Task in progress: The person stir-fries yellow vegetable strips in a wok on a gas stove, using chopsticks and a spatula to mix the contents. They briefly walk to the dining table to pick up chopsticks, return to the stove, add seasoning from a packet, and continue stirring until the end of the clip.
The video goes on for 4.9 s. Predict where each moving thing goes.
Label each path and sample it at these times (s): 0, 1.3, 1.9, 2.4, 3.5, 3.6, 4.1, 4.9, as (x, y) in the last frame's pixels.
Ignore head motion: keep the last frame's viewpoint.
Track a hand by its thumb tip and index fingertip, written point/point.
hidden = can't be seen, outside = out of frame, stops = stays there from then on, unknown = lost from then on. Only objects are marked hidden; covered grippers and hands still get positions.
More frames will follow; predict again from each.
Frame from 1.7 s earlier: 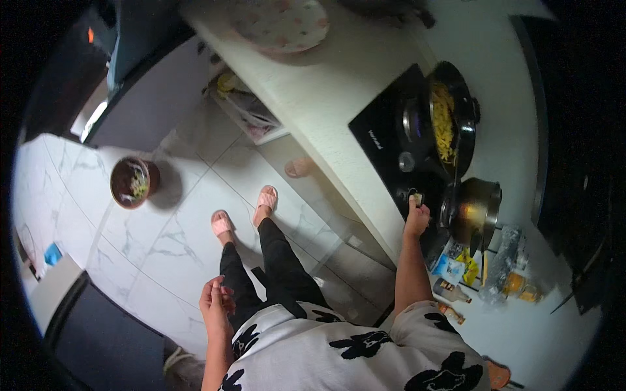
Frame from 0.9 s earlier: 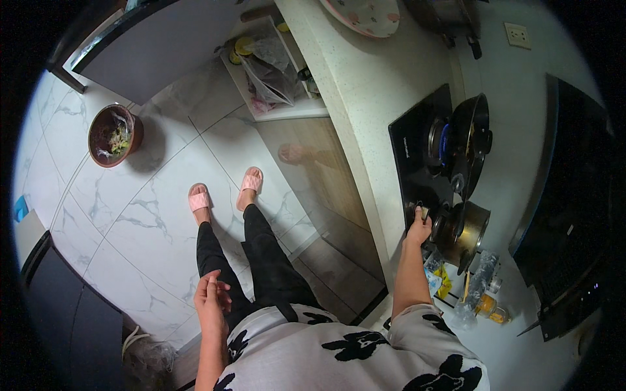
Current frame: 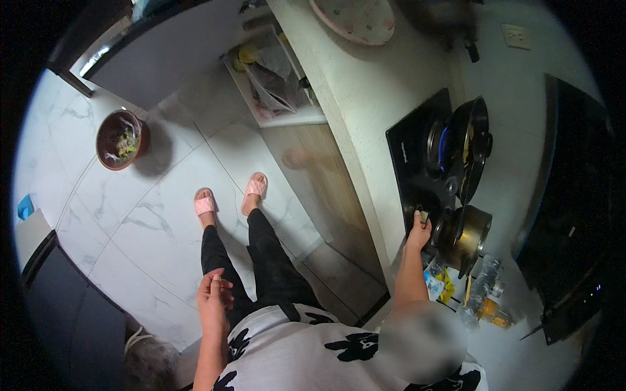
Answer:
metal spatula with black handle: (458, 212) (458, 212) (458, 212) (458, 212) (470, 207) (466, 202) (464, 198) (455, 207)
left hand: (216, 274)/(224, 272) (375, 173)/(357, 156) (431, 168)/(412, 134) (428, 169)/(412, 159) (438, 174)/(424, 160) (437, 174)/(426, 158) (440, 175)/(428, 155) (433, 176)/(425, 154)
right hand: (418, 213)/(429, 218) (442, 253)/(430, 246) (454, 232)/(446, 223) (441, 213)/(446, 208) (491, 252)/(500, 242) (483, 250)/(489, 241) (485, 241)/(487, 234) (467, 247)/(470, 240)

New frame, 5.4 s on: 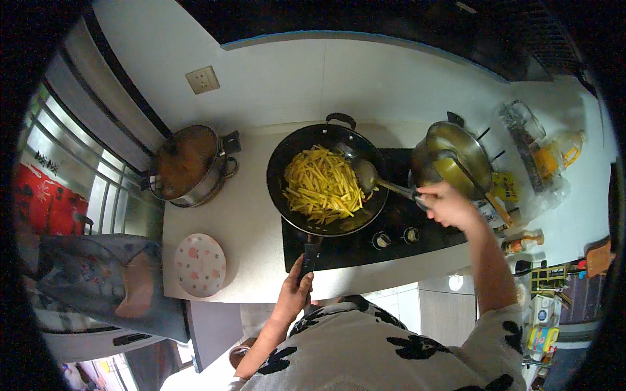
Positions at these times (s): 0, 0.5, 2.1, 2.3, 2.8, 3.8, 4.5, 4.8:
metal spatula with black handle: (393, 188) (373, 193) (365, 195) (371, 208) (378, 209) (358, 202) (357, 226) (357, 226)
black wok with yellow vegetable strips: (327, 180) (330, 179) (329, 179) (329, 179) (334, 179) (341, 182) (328, 181) (328, 181)
left hand: (312, 276)/(304, 258) (313, 277)/(305, 258) (313, 277)/(306, 258) (312, 277)/(304, 259) (312, 276)/(305, 259) (297, 269)/(292, 254) (278, 249)/(277, 241) (259, 295)/(261, 285)
right hand: (423, 199)/(419, 195) (393, 211)/(390, 197) (400, 228)/(395, 210) (408, 242)/(403, 222) (408, 243)/(402, 224) (361, 241)/(365, 215) (387, 275)/(387, 275) (397, 307)/(397, 311)

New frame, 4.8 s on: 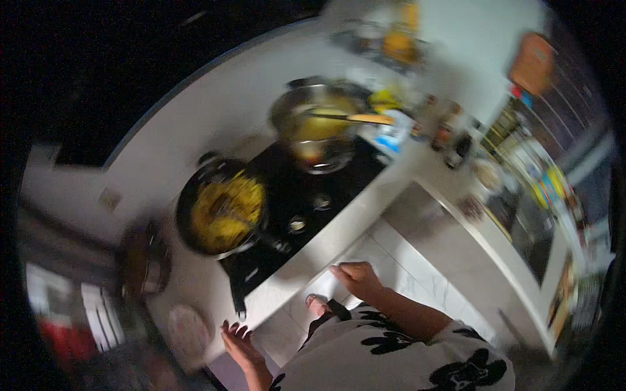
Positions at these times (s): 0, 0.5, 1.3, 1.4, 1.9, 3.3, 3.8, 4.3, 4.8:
left hand: (222, 327)/(227, 320) outside outside outside outside unknown
right hand: (333, 271)/(340, 274) (355, 343)/(360, 347) outside outside outside outside outside outside outside

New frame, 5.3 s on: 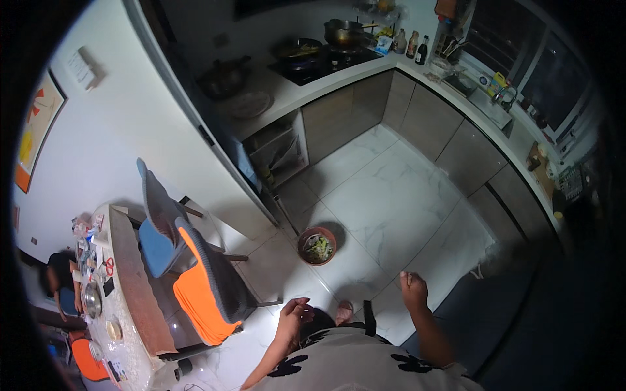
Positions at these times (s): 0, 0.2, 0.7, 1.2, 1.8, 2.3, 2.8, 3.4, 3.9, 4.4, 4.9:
metal spatula with black handle: hidden hidden (316, 48) (316, 48) (309, 44) (304, 36) (302, 38) (303, 39) (303, 30) (302, 31) (299, 32)
pair of wooden chopsticks: (409, 280) (425, 239) (454, 228) (429, 101) (365, 33) (322, 26) (317, 32) (322, 29) (314, 26) (317, 31) (323, 29)
left hand: (302, 304)/(308, 301) (326, 268)/(330, 267) (351, 139)/(354, 143) (338, 67)/(339, 72) (320, 57)/(320, 58) (315, 57)/(314, 60) (314, 58)/(313, 61) (315, 57)/(315, 60) (312, 49)/(316, 49) stops
right hand: (401, 276)/(404, 280) (418, 240)/(419, 247) (450, 230)/(452, 234) (428, 110)/(428, 114) (379, 39)/(374, 45) (333, 32)/(329, 34) (326, 37)/(323, 39) (329, 35)/(326, 38) (318, 41)/(316, 37) (319, 45)/(318, 43) (324, 41)/(322, 39)

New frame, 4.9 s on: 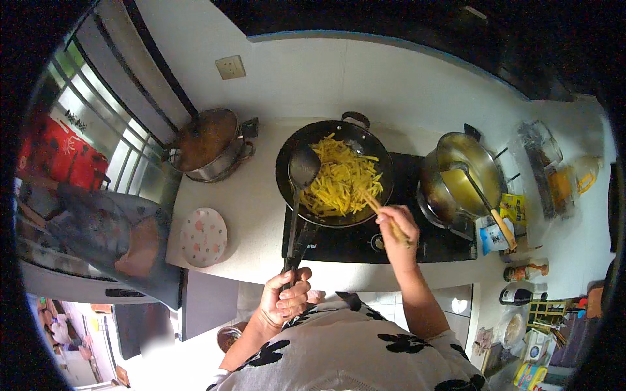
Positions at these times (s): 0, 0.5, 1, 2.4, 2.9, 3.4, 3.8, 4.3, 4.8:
metal spatula with black handle: (295, 213) (256, 213) (262, 215) (257, 215) stops
pair of wooden chopsticks: (386, 218) (402, 181) (362, 193) (367, 158) (348, 184) (375, 155) (382, 179) (383, 171) (402, 178)
left hand: (290, 274)/(300, 277) (289, 273)/(285, 267) stops
right hand: (382, 217)/(382, 210) (407, 178)/(405, 176) (363, 196)/(359, 189) (366, 158)/(364, 154) (349, 190)/(343, 184) (373, 159)/(368, 152) (375, 187)/(369, 182) (383, 173)/(379, 165) (401, 171)/(401, 176)

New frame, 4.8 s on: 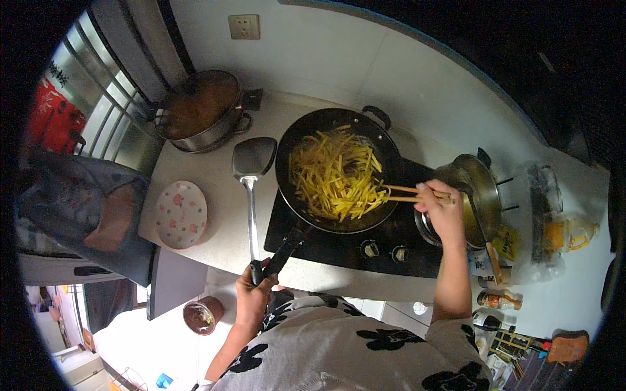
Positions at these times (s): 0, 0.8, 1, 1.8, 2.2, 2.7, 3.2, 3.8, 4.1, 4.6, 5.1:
metal spatula with black handle: (251, 210) (254, 208) (257, 208) (259, 208) (256, 210) (257, 211) (261, 210) (234, 217) (212, 230) (197, 237) (215, 230)
pair of wooden chopsticks: (416, 195) (394, 188) (352, 220) (380, 150) (398, 190) (398, 211) (357, 203) (366, 195) (383, 213) (394, 221) (394, 226)
left hand: (276, 277)/(272, 262) (276, 276)/(272, 261) (277, 276)/(274, 261) (279, 275)/(276, 262) (278, 275)/(274, 261) (274, 277)/(269, 262) (271, 279)/(267, 262) (254, 280)/(251, 266) (237, 280)/(233, 273) (231, 259)/(229, 263) (254, 246)/(254, 246)
right hand: (418, 187)/(415, 191) (394, 190)/(390, 185) (358, 217)/(355, 209) (370, 147)/(369, 144) (396, 184)/(393, 183) (393, 210)/(391, 204) (357, 205)/(357, 196) (367, 196)/(365, 187) (379, 209)/(380, 200) (403, 223)/(401, 211) (404, 231)/(402, 216)

